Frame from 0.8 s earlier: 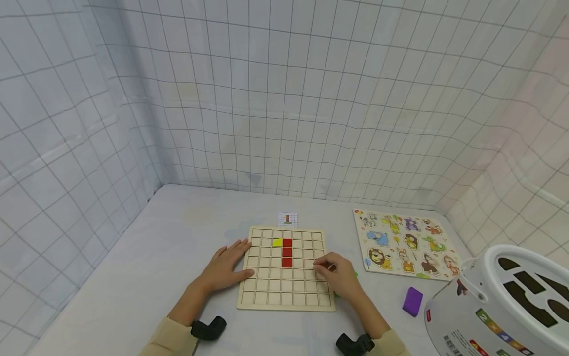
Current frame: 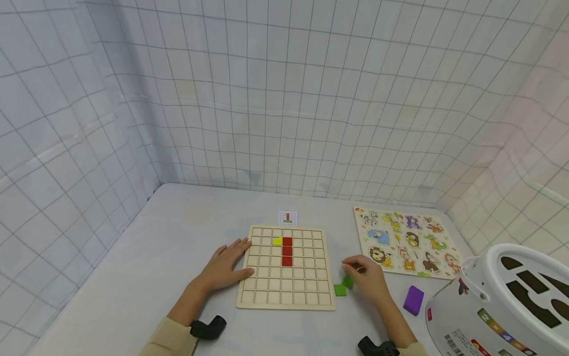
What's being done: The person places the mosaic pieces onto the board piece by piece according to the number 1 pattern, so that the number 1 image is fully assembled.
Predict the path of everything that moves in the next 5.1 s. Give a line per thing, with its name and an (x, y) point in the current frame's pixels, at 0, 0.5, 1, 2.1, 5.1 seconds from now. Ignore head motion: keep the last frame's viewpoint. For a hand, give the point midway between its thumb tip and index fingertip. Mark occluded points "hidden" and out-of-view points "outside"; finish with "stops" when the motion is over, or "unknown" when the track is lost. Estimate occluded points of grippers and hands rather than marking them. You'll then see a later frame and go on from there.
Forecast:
green square mosaic tile: (352, 273) (352, 273) (350, 271) (347, 273) (286, 272)
right hand: (333, 264) (342, 266) (342, 269) (339, 266) (277, 266)

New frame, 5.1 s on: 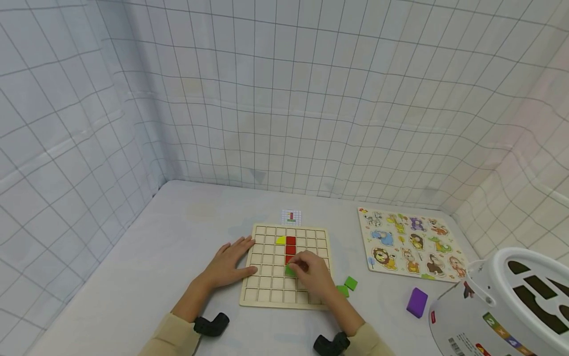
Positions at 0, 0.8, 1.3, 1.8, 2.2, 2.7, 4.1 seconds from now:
green square mosaic tile: (290, 271) (278, 271) stops
right hand: (280, 265) (267, 266) (268, 266) (268, 266) (268, 266) (268, 266) (287, 268)

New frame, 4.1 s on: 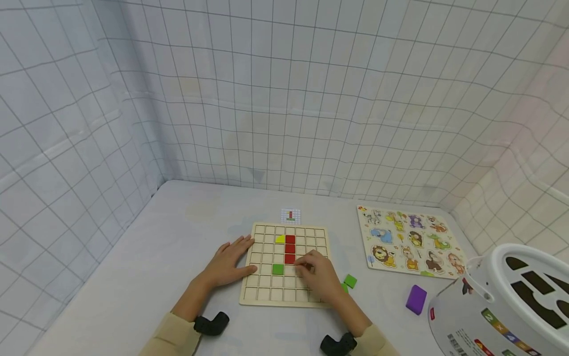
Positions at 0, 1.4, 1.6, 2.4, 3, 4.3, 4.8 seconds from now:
green square mosaic tile: (350, 281) (350, 281) (350, 281) (350, 281) (351, 279) (343, 274) (333, 273)
right hand: (286, 266) (323, 271) (328, 271) (337, 275) (337, 277) (330, 267) (320, 265)

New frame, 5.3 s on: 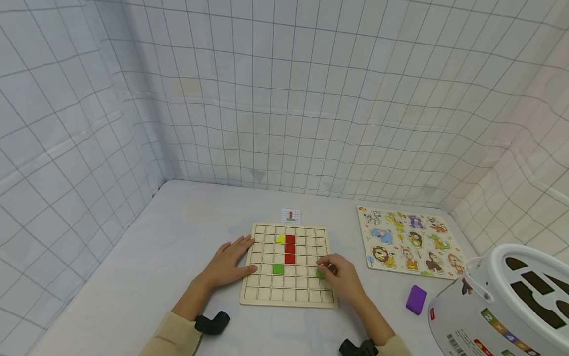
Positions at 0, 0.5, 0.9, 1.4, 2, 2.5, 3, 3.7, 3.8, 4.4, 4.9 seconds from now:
green square mosaic tile: (321, 273) (312, 273) (300, 272) (292, 271) stops
right hand: (309, 266) (299, 266) (288, 266) (280, 265) (278, 265) (279, 266) (279, 266) (298, 270) (302, 272) (323, 277) (329, 281)

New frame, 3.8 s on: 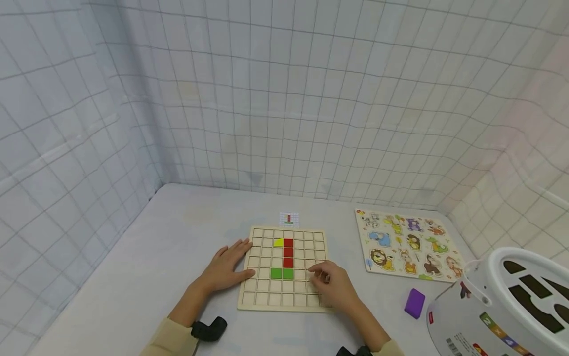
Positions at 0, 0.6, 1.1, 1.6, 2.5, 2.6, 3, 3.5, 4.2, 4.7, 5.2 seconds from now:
green square mosaic tile: (341, 293) (341, 293) (341, 293) (340, 293) (341, 293) (341, 293) (341, 291) (328, 284) (310, 276) (301, 273) (300, 274)
right hand: (301, 275) (321, 281) (327, 285) (327, 288) (330, 293) (330, 291) (331, 284) (319, 276) (300, 269) (292, 267) (291, 269)

